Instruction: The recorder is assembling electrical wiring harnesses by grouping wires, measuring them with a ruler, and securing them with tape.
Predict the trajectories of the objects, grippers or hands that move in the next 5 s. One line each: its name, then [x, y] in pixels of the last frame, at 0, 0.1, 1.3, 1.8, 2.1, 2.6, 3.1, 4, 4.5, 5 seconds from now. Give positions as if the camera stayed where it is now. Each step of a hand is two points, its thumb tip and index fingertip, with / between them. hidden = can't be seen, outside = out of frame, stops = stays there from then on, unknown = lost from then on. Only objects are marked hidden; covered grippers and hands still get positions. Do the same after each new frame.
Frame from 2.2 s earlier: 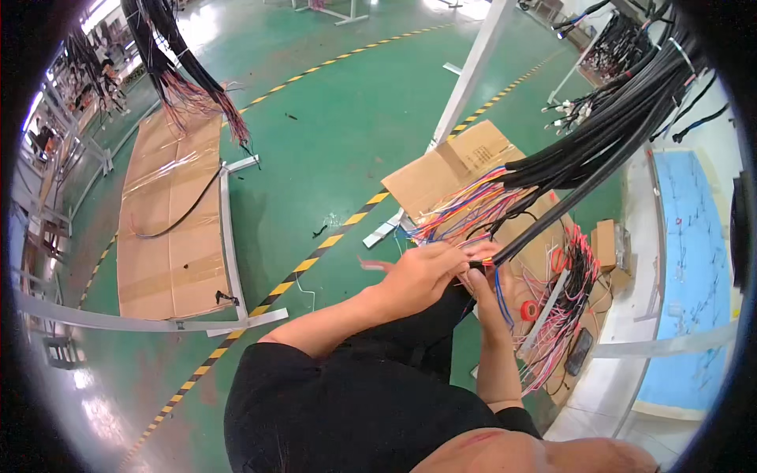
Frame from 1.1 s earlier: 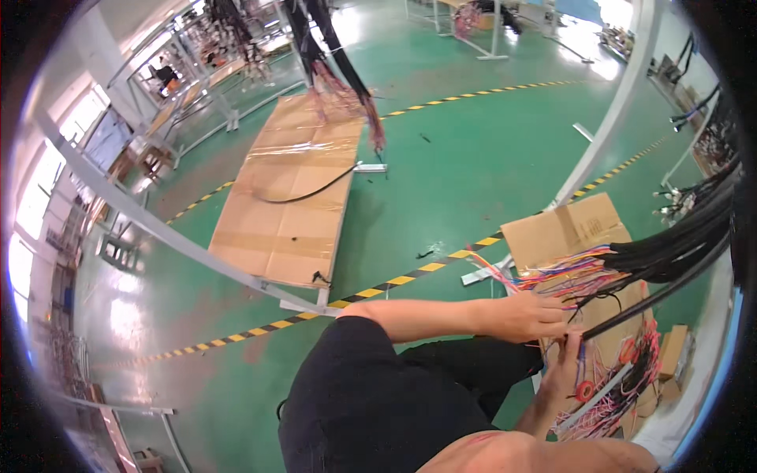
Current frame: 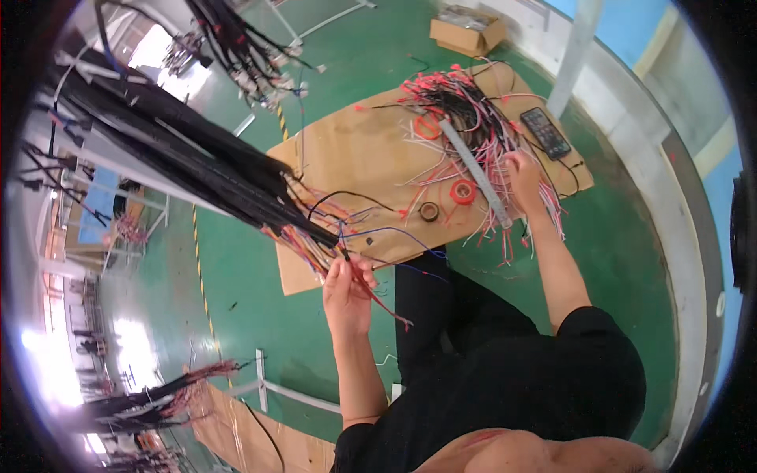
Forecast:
black-sleeved cable with colored wire ends: [328, 239] [333, 240] [339, 241] [353, 225] [360, 229] [331, 233] [332, 214] [332, 222] [341, 233] [325, 228]
short black-sleeved pink and white lead: hidden hidden [479, 129] [402, 244] [411, 233] [345, 227] [346, 216] [362, 231] [358, 244] [342, 238]
left hand: [344, 263]/[353, 261] [346, 265]/[356, 260] [359, 269]/[371, 256] [377, 262]/[392, 250] [382, 269]/[394, 259] [358, 268]/[377, 271] [399, 330]/[411, 332] [397, 327]/[413, 330] [396, 337]/[410, 341] [396, 341]/[411, 344]
right hand: [505, 161]/[505, 156] [515, 143]/[515, 141] [474, 136]/[462, 139] [410, 282]/[408, 281] [407, 239]/[399, 236] [345, 253]/[344, 238] [350, 226]/[350, 209] [360, 239]/[355, 233] [360, 249]/[350, 240] [347, 243]/[346, 233]

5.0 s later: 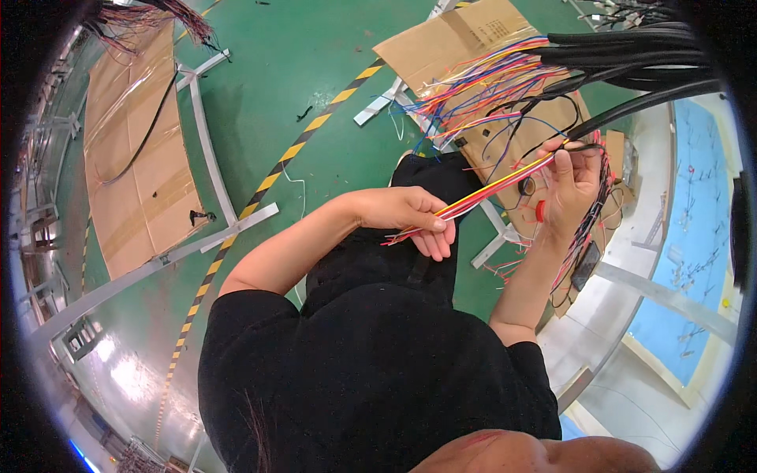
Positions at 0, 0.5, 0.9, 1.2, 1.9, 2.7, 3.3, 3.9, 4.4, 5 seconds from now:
black-sleeved cable with colored wire ends: [581, 130] [585, 125] [587, 124] [586, 123] [585, 123] [589, 125] [593, 124] stops
short black-sleeved pink and white lead: [575, 149] [582, 140] [583, 138] [583, 137] [581, 137] [583, 133] [587, 132] stops
left hand: [447, 223]/[447, 241] [451, 233]/[459, 240] [455, 231]/[464, 239] [458, 234]/[465, 244] [457, 235]/[468, 244] [452, 233]/[462, 242] [441, 247]/[458, 243] [439, 250]/[453, 247] [439, 232]/[452, 242] [437, 230]/[442, 250]
right hand: [562, 150]/[567, 146] [567, 141]/[573, 137] [569, 138]/[575, 134] [569, 136]/[575, 131] [567, 138]/[573, 131] [567, 134]/[582, 127] [572, 132]/[585, 128] [575, 134]/[588, 132] stops

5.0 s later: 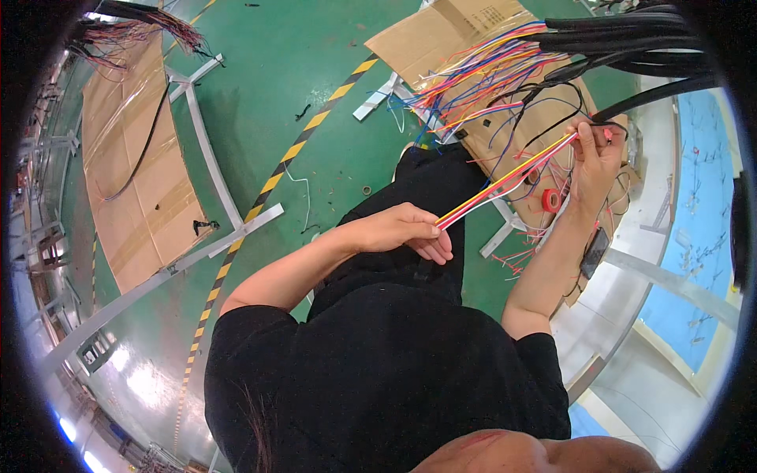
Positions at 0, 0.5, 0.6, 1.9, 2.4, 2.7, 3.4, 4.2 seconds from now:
left hand: [440, 229]/[447, 248] [472, 192]/[478, 165] [496, 178]/[501, 155] [442, 190]/[438, 185] [517, 203]/[516, 228] [499, 220]/[499, 245] [486, 228]/[484, 258] [463, 215]/[455, 249]
right hand: [584, 124]/[596, 118] [573, 134]/[588, 123] [572, 138]/[588, 127] [589, 130]/[602, 123] [589, 131]/[601, 123] [592, 133]/[605, 127] [595, 127]/[604, 122] [587, 128]/[589, 121]

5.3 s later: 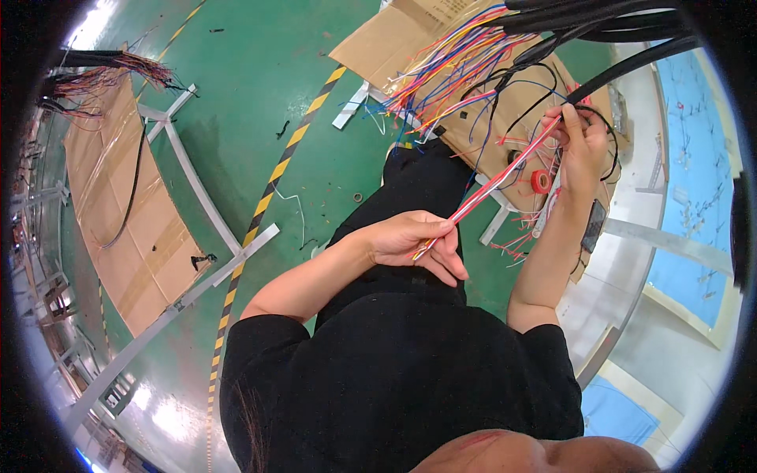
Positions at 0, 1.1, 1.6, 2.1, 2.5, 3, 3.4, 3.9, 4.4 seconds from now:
black-sleeved cable with colored wire ends: [578, 95] [559, 106] [580, 96] stops
short black-sleeved pink and white lead: [581, 108] [557, 120] [572, 109] [576, 110] [575, 111] stops
left hand: [449, 216]/[445, 251] [512, 145]/[508, 172] [458, 218]/[456, 241] [449, 241]/[468, 245] [444, 248]/[474, 232] [440, 250]/[470, 226] [440, 218]/[463, 230] [443, 226]/[457, 193] [466, 192]/[461, 183]
right hand: [569, 103]/[564, 106] [547, 125]/[521, 128] [566, 111]/[550, 119] [568, 113]/[553, 118] [565, 114]/[550, 116] [557, 113]/[543, 102] [554, 111]/[542, 99] [559, 112]/[545, 102] [556, 113]/[539, 109]

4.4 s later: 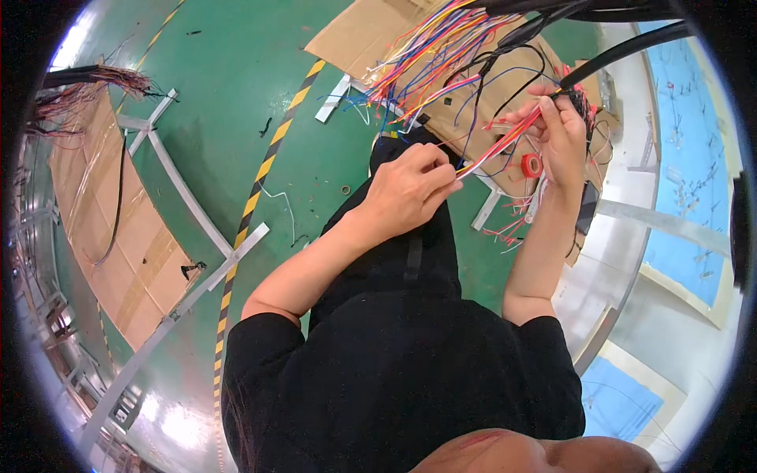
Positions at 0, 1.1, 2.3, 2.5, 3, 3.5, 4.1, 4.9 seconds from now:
short black-sleeved pink and white lead: [559, 95] [559, 99] [524, 150] [524, 153] [524, 151] [528, 151] [517, 149] [528, 150]
left hand: [454, 183]/[448, 174] [503, 162]/[511, 191] [462, 209]/[480, 210] [454, 201]/[465, 197] [447, 199]/[458, 186] [457, 204]/[454, 195] [448, 217]/[444, 214] [479, 197]/[483, 217]
right hand: [545, 96]/[528, 93] [549, 99]/[534, 92] [570, 87]/[556, 98] [571, 87]/[557, 99] [571, 88]/[558, 98] [575, 90]/[562, 102] [569, 86]/[556, 100] [575, 87]/[562, 101]

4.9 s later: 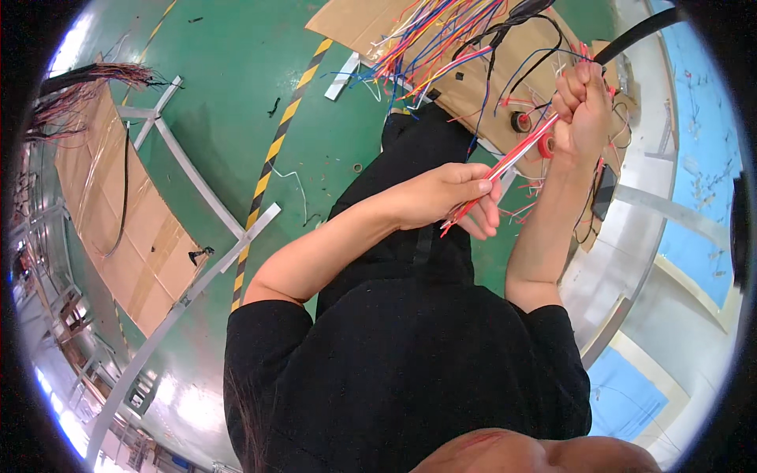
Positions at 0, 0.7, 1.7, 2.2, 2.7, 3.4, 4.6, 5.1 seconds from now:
left hand: [492, 178]/[497, 199] [490, 204]/[488, 224] [471, 198]/[478, 219] [467, 197]/[471, 195] [463, 185]/[456, 178] [453, 197]/[461, 196] [511, 188]/[509, 214] [507, 203]/[511, 226]

